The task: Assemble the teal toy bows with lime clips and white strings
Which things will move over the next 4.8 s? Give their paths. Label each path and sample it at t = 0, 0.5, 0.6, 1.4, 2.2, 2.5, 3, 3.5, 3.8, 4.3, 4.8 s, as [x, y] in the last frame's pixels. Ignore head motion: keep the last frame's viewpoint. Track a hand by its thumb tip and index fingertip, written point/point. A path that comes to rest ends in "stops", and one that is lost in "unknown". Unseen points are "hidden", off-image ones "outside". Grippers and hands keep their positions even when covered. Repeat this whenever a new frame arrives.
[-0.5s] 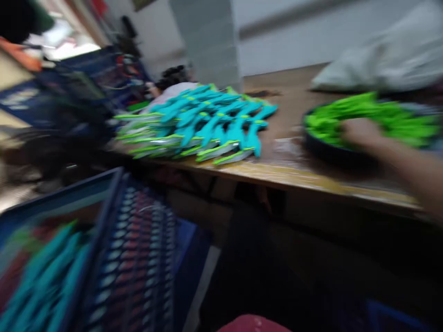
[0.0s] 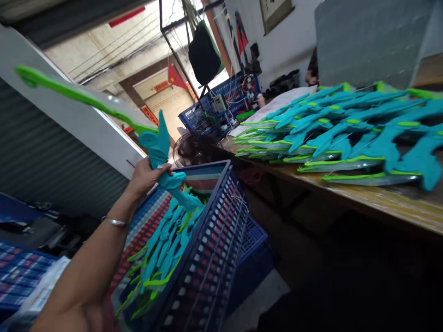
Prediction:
teal toy bow with lime tips: [168, 180] [270, 155] [343, 200] [369, 296] [369, 306] [356, 289] [334, 245] [310, 201] [332, 257] [331, 305] [323, 300]
lime plastic clip: hidden hidden outside [382, 313] outside [372, 308] hidden hidden hidden hidden hidden
lime plastic clip: hidden hidden hidden hidden hidden hidden hidden hidden outside [355, 310] [341, 308]
left hand: [173, 163]/[169, 166] [299, 118]/[304, 92] [381, 176]/[382, 134] [407, 299]/[391, 266] [387, 324]/[378, 274] [381, 308]/[357, 265] unknown

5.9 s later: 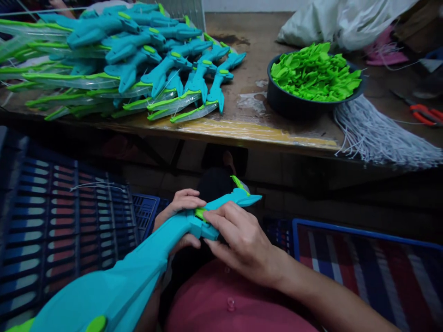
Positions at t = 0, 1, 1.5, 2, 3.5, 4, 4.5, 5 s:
teal toy bow with lime tips: [187, 224] [171, 168] [162, 137] [219, 204] [221, 257] [212, 251] [211, 242] [213, 241]
lime plastic clip: hidden hidden hidden [216, 203] [213, 260] [206, 257] stops
lime plastic clip: [201, 214] [179, 167] [167, 140] hidden hidden hidden hidden hidden
white string: hidden hidden [347, 138] [301, 160] [261, 213] [260, 202] [246, 224] [248, 218]
right hand: [211, 234]/[202, 216] [268, 152]/[270, 147] [341, 153]/[340, 156] [291, 184]/[282, 192] [299, 171]/[298, 171] [327, 176]/[322, 175] [304, 188]/[299, 192] [300, 188]/[297, 192]

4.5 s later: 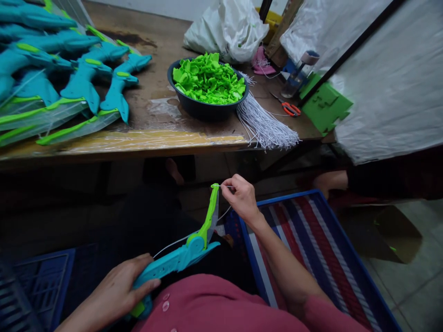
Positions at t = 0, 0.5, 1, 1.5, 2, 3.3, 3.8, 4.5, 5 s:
teal toy bow with lime tips: [145, 279] [146, 279] [146, 279] [163, 261] [163, 257] outside outside [114, 282] [116, 273]
white string: [176, 242] [181, 233] [183, 231] [205, 226] [198, 212] outside [106, 303] [112, 236] [106, 236]
left hand: [161, 277]/[152, 280] [162, 276]/[151, 282] [158, 275]/[154, 278] [13, 300]/outside outside unknown
right hand: [224, 184]/[222, 188] [223, 185]/[222, 189] [215, 186]/[215, 182] [243, 183]/[242, 185] [205, 203]/[203, 204] unknown

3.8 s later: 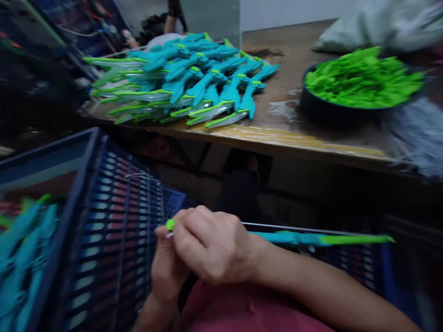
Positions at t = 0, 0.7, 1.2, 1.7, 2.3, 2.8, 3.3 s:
teal toy bow with lime tips: [273, 238] [285, 220] [277, 216] [285, 217] [288, 214] [289, 212] [284, 213]
white string: [291, 228] [287, 190] [272, 189] [289, 197] [290, 195] [292, 190] [282, 191]
right hand: [183, 242]/[186, 238] [199, 220]/[197, 221] [207, 199]/[208, 206] [212, 209]/[211, 213] [225, 201]/[224, 212] [227, 201]/[228, 211] [230, 204]/[228, 211]

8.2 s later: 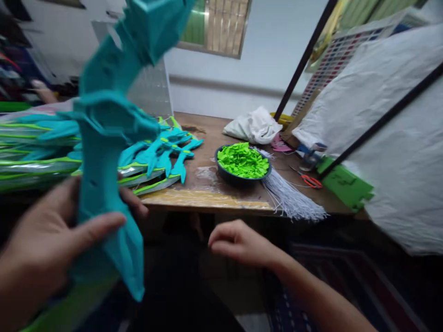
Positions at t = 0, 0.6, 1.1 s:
teal toy bow with lime tips: [107, 118] [160, 227] [152, 247]
left hand: [110, 213]/[114, 188] [158, 245]/[167, 243] [152, 254]/[155, 252]
right hand: [214, 244]/[215, 247] [227, 166]/[229, 168] [210, 184]/[204, 179]

